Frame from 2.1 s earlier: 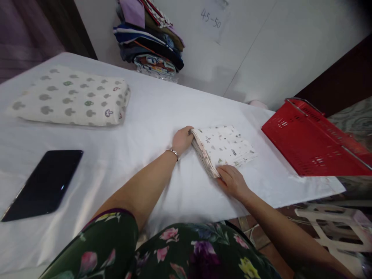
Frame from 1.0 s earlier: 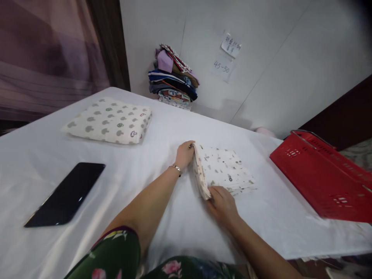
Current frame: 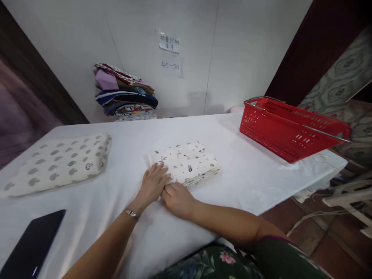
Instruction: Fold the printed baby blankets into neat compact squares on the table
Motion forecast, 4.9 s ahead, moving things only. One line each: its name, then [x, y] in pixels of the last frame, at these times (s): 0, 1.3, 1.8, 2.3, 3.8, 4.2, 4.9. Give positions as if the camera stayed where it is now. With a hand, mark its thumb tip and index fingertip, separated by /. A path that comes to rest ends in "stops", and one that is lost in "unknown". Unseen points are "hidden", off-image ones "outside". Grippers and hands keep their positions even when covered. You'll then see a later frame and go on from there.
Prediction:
white baby blanket with small mixed prints: [185, 164] [185, 165] [184, 167] [188, 167] [195, 167] [198, 178] [189, 182]
left hand: [167, 174]/[169, 168] [168, 176]/[169, 170] [165, 183]/[154, 175] [167, 186]/[152, 178] [150, 196]/[151, 168] [142, 193]/[138, 175] [157, 162]/[155, 170]
right hand: [163, 200]/[163, 195] [212, 167]/[214, 166] [211, 166]/[215, 169] [213, 165]/[213, 161] [232, 165]/[225, 146] [243, 159]/[239, 149] [203, 155]/[204, 156]

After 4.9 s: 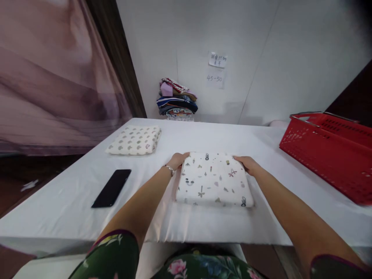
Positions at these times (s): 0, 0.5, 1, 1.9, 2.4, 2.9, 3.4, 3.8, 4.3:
left hand: [191, 154]/[188, 160] [192, 155]/[187, 160] [191, 156]/[187, 159] [186, 165]/[183, 169] [188, 166]/[185, 167] [184, 165]/[184, 166] [187, 159]/[186, 162] [192, 160]/[193, 155] [196, 166]/[192, 158]
right hand: [232, 159]/[233, 161] [222, 162]/[223, 152] [200, 176]/[199, 163] [186, 186]/[185, 172] [189, 189]/[187, 177] [189, 189]/[187, 178] [189, 189]/[187, 177] [188, 189]/[186, 177] [222, 176]/[225, 166]

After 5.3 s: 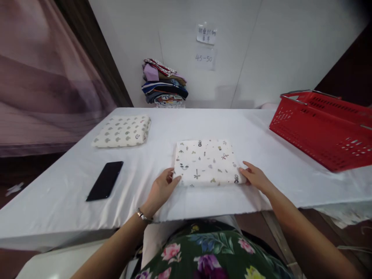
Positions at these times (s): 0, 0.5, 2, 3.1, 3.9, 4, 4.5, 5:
left hand: [179, 177]/[175, 170] [177, 183]/[172, 172] [190, 180]/[190, 170] [181, 170]/[177, 171] [176, 168]/[176, 170] stops
right hand: [240, 169]/[242, 163] [238, 171]/[242, 162] [181, 145]/[181, 146] [181, 141]/[181, 143] [181, 143]/[180, 144] [181, 143]/[179, 141] [179, 150]/[176, 153] [179, 150]/[178, 153]

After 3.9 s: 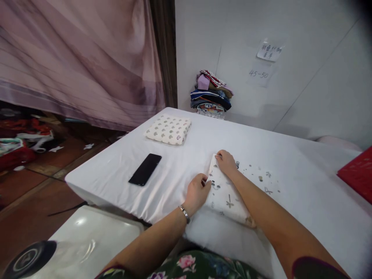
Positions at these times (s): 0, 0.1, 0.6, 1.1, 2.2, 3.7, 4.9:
left hand: [209, 182]/[208, 184] [209, 182]/[208, 183] [209, 180]/[208, 185] [210, 181]/[208, 184] [209, 181]/[208, 183] [229, 169]/[224, 159] [219, 170]/[212, 172]
right hand: [217, 156]/[216, 156] [218, 156]/[215, 152] [215, 163]/[210, 165] [215, 163]/[213, 166] [213, 168]/[215, 157] [257, 181]/[261, 171] [278, 198]/[272, 191]

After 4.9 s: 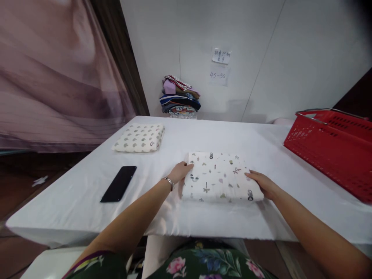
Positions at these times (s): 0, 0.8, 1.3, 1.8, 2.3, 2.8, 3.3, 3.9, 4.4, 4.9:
white baby blanket with small mixed prints: [220, 177] [242, 180] [243, 179] [247, 180] [246, 180] [242, 181] [240, 179] [241, 181] stops
left hand: [194, 165]/[189, 169] [219, 189]/[215, 183] [216, 183]/[215, 178] unknown
right hand: [243, 175]/[240, 171] [254, 170]/[253, 161] [215, 181]/[215, 168] [220, 168]/[221, 159] [231, 161]/[226, 155] [228, 157]/[225, 157] [227, 156]/[225, 157] [225, 155]/[222, 157] [237, 155]/[240, 158] [241, 157]/[243, 158]

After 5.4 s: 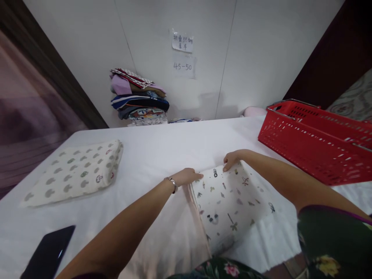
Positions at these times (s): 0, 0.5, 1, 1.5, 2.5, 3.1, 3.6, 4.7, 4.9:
white baby blanket with small mixed prints: [229, 204] [229, 203] [229, 202] [211, 145] [187, 174] stops
left hand: [203, 176]/[196, 180] [202, 180]/[199, 180] [204, 180]/[204, 179] [189, 146]/[183, 141] [177, 201]/[175, 192] [179, 198]/[179, 192] [179, 202]/[179, 196] [185, 199]/[182, 183] [185, 203]/[181, 185]
right hand: [225, 172]/[226, 167] [230, 172]/[230, 168] [233, 169]/[233, 165] [231, 137]/[230, 130] [208, 189]/[204, 182] [208, 186]/[204, 184] [210, 192]/[205, 187] [198, 203]/[190, 187] [198, 206]/[191, 190]

